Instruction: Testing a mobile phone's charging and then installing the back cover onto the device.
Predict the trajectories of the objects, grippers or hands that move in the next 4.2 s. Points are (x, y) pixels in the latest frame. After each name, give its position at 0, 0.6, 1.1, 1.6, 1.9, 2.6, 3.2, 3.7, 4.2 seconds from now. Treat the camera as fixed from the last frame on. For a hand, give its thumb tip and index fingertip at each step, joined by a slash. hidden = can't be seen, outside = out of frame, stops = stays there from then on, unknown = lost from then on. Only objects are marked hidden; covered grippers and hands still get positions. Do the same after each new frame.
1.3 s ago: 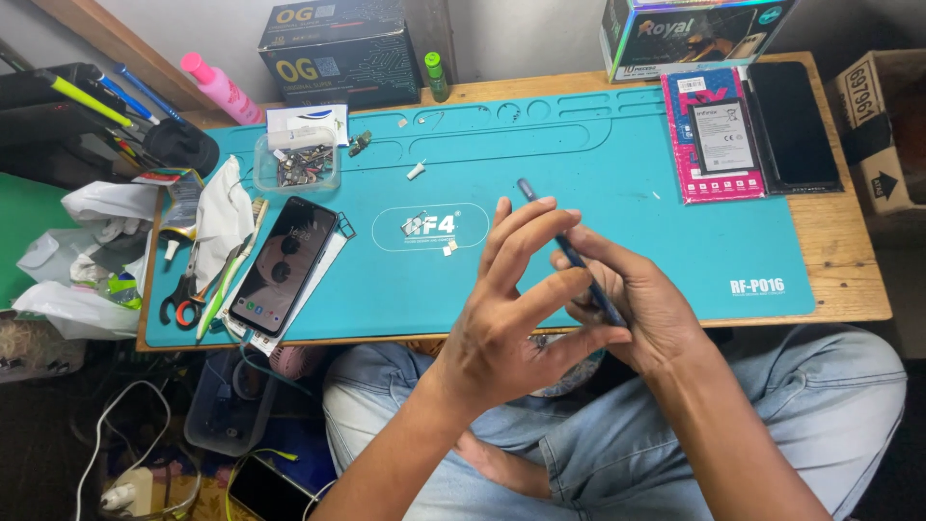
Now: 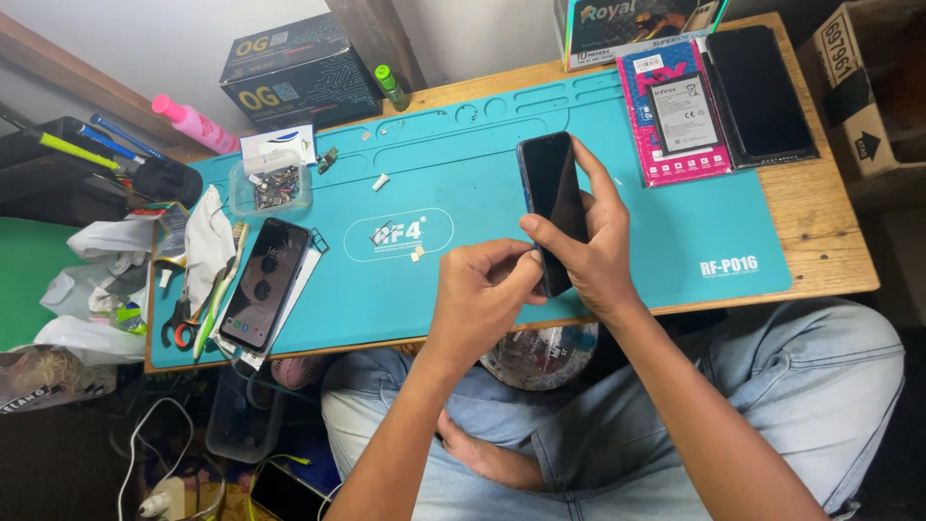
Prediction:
dark blue smartphone: (556, 211) (546, 220) (553, 225) (564, 217) (571, 214) (521, 263) (518, 262) (517, 270) (515, 269)
left hand: (532, 258)/(550, 262) (526, 259)/(539, 252) (529, 278)/(545, 274) (542, 290)/(554, 287) (548, 299)/(557, 270) (475, 247)/(485, 260) (462, 259)/(479, 247) (458, 269)/(476, 263) (456, 269)/(473, 273)
right hand: (524, 218)/(567, 139) (531, 216)/(557, 143) (523, 236)/(568, 155) (534, 226)/(582, 152) (542, 215)/(590, 146) (517, 339)/(523, 185) (501, 303)/(493, 210) (504, 306)/(491, 224) (511, 300)/(488, 228)

